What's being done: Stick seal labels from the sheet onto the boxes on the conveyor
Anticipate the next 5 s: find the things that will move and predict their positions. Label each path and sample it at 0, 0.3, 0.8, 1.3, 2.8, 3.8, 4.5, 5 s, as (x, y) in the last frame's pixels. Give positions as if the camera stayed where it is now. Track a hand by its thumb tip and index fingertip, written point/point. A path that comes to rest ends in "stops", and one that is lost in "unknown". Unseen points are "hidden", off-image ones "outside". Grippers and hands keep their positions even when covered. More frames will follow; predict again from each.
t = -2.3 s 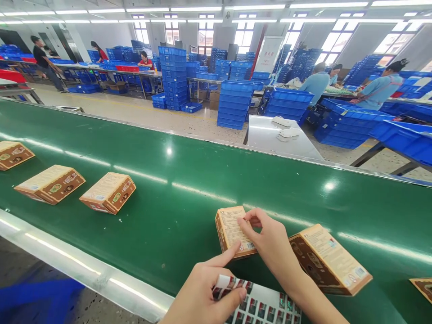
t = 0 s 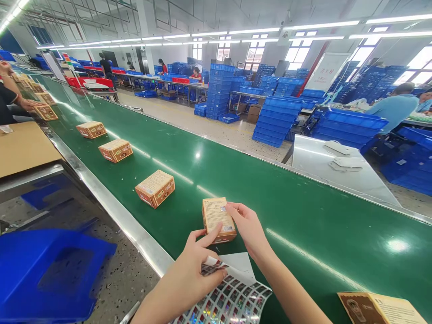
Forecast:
sheet of holographic seal labels: (226, 297) (240, 303) outside outside outside outside outside outside
tan and brown carton: (219, 220) (225, 225) (236, 230) outside stops
tan and brown carton: (155, 188) (155, 188) (155, 188) (155, 188) (217, 235) (261, 263) outside outside
left hand: (224, 273)/(226, 285) (234, 284)/(237, 302) (252, 297)/(252, 314) (277, 302)/(253, 320) (219, 307)/(224, 304) outside outside outside/(259, 277)
right hand: (226, 204)/(223, 209) (234, 209)/(233, 214) (255, 209)/(259, 209) (340, 294)/(323, 284) (233, 215)/(232, 222) (274, 237)/(270, 233) outside outside/(345, 318)

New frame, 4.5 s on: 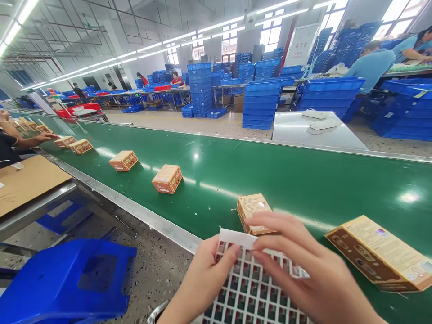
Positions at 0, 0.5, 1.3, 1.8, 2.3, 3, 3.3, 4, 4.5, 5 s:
sheet of holographic seal labels: (255, 283) (262, 294) (248, 299) (241, 273) (234, 247) (229, 247) (246, 255) (273, 269) (250, 251) (230, 248)
tan and brown carton: (167, 178) (167, 178) (167, 178) (167, 178) (167, 178) (217, 179) (226, 183) (252, 193) (266, 198) (266, 198)
left hand: (240, 244)/(242, 254) (231, 240)/(224, 207) (253, 254)/(248, 258) (243, 237)/(223, 253) (238, 231)/(220, 243) (229, 248)/(215, 246) (239, 255)/(226, 253) (265, 274)/(249, 263) (252, 239)/(231, 242) (229, 233)/(215, 237)
right hand: (265, 245)/(256, 251) (285, 250)/(281, 217) (276, 255)/(269, 221) (259, 238)/(256, 214) (249, 223)/(249, 202) (244, 180)/(243, 177) (247, 185)/(246, 193) (264, 190)/(275, 187) (281, 222)/(269, 220) (263, 220)/(265, 227)

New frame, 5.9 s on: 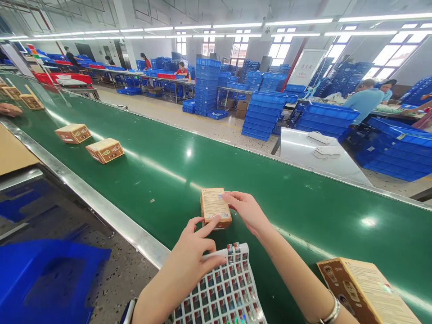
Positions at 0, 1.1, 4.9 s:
sheet of holographic seal labels: (219, 293) (247, 306) (293, 313)
tan and brown carton: (215, 207) (257, 226) (257, 226)
left hand: (220, 257)/(211, 269) (246, 268)/(231, 279) (281, 295)/(270, 298)
right hand: (219, 191)/(220, 199) (276, 260)/(266, 256) (323, 290)/(302, 240)

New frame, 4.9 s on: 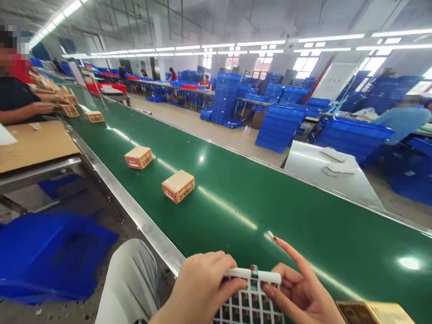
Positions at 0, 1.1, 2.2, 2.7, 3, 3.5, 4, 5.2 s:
sheet of holographic seal labels: (248, 297) (187, 264) outside outside outside (222, 323) (188, 271) (207, 299)
tan and brown carton: (178, 186) (178, 186) (229, 245) (247, 259) (255, 269) (315, 316) stops
tan and brown carton: (138, 157) (138, 157) (138, 157) (138, 157) (138, 157) (138, 157) (138, 157) (204, 218)
left hand: (243, 283)/(234, 284) (193, 224)/(188, 232) outside outside outside (218, 296)/(213, 314) (191, 226)/(187, 233) (214, 269)/(211, 276)
right hand: (273, 279)/(273, 242) (274, 262)/(275, 239) (242, 232)/(243, 243) (256, 244)/(267, 241) (277, 247)/(277, 240) (237, 294)/(230, 296) (254, 264)/(248, 262) (215, 204)/(217, 210)

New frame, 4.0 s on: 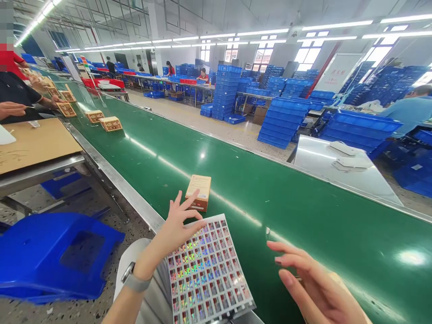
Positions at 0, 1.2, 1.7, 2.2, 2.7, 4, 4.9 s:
sheet of holographic seal labels: (206, 272) (229, 300) (253, 311) (243, 298) (249, 294) (256, 304) (250, 300)
tan and brown carton: (198, 192) (224, 216) (238, 225) (261, 235) stops
left hand: (206, 224)/(202, 231) (233, 268)/(232, 277) (248, 285)/(247, 293) (244, 266)/(237, 276) (244, 277)/(230, 290) (249, 267)/(248, 280) (239, 270)/(231, 272)
right hand: (285, 266)/(275, 262) (230, 201)/(230, 206) (245, 206)/(255, 199) (265, 274)/(257, 255) (271, 268)/(274, 282) (264, 266)/(263, 273) (267, 260)/(264, 271)

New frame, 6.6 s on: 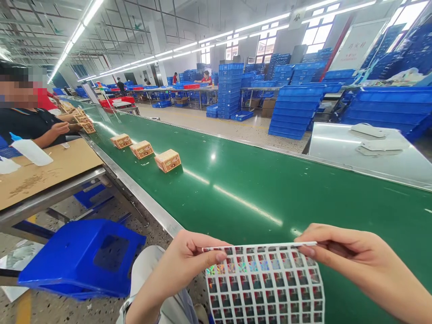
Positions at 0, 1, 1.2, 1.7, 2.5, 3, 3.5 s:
sheet of holographic seal labels: (265, 284) (270, 283) (260, 280) (252, 281) (240, 276) (211, 286) hidden
tan and brown carton: (167, 160) (167, 160) (167, 160) (167, 160) (167, 160) (167, 160) (188, 209)
left hand: (231, 253)/(240, 248) (219, 243)/(224, 258) (234, 260)/(231, 237) (234, 251)/(232, 258) (224, 251)/(214, 276) (218, 289)/(219, 307) unknown
right hand: (297, 244)/(297, 253) (302, 240)/(299, 245) (292, 242)/(287, 241) (276, 242)/(273, 248) (292, 248)/(280, 252) (236, 214)/(247, 184) (231, 225)/(228, 180)

